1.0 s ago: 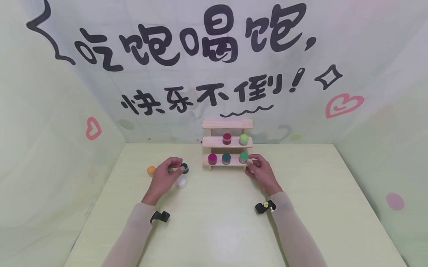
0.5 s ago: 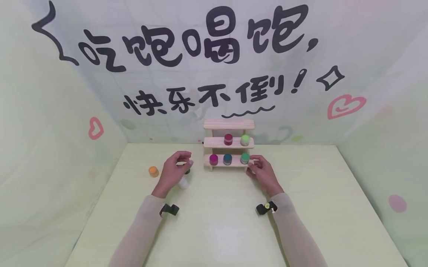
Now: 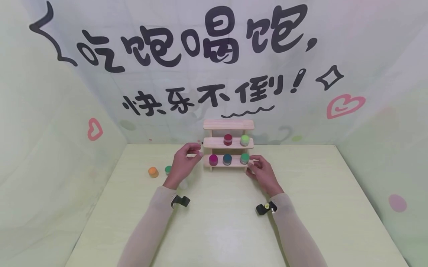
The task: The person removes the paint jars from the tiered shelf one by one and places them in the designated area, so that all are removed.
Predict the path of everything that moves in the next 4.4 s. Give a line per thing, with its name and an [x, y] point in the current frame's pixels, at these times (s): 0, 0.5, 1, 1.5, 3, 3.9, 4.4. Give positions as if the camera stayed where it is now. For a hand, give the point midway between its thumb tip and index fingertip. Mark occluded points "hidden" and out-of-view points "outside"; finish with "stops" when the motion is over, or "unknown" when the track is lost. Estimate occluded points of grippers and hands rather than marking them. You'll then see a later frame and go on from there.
dark red paint jar: [228, 139] [228, 139] [228, 139] [228, 139] [223, 140] [210, 149] [201, 154]
left hand: [201, 150] [209, 144] [219, 141] [226, 137] [225, 141] [212, 149] [204, 154]

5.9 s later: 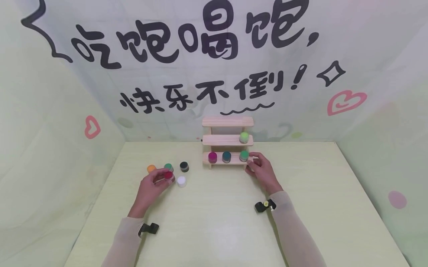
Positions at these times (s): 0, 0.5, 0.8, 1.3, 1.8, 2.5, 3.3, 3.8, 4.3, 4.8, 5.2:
left hand: [171, 177] [167, 182] [167, 182] [167, 180] [169, 171] [183, 162] [207, 150] [223, 143] [236, 138] [245, 136] [248, 136]

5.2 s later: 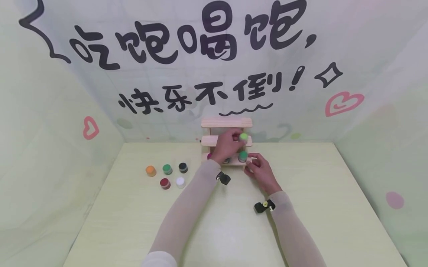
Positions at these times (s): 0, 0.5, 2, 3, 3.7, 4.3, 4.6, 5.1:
lime green paint jar: [243, 138] [243, 139] [215, 154] [186, 164] [163, 171] [147, 178] [144, 184] [145, 184]
left hand: [246, 137] [246, 138] [218, 153] [188, 165] [164, 171] [147, 176] [145, 181] [146, 183]

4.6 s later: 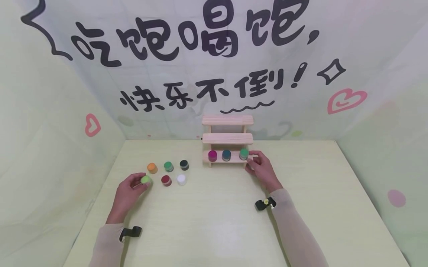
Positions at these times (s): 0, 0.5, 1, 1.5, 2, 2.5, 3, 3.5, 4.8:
left hand: [146, 178] [147, 180] [147, 179] [144, 172] [158, 166] [172, 163] [191, 160] [202, 156] [214, 157]

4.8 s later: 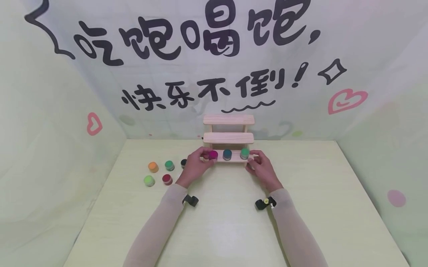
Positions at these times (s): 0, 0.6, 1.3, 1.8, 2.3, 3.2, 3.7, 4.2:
magenta paint jar: [213, 155] [208, 157] [193, 159] [180, 165] [177, 174] [180, 189] [179, 195] [180, 194]
left hand: [215, 156] [211, 156] [196, 159] [184, 165] [180, 175] [181, 191] [180, 196] [181, 196]

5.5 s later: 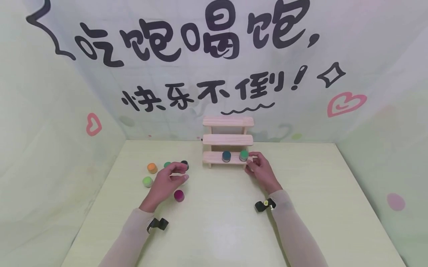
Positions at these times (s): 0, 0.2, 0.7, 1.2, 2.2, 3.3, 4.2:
dark teal paint jar: [226, 156] [226, 156] [226, 156] [226, 156] [226, 156] [223, 158] [214, 167]
left hand: [187, 172] [192, 169] [201, 163] [216, 156] [229, 155] [225, 159] [216, 167]

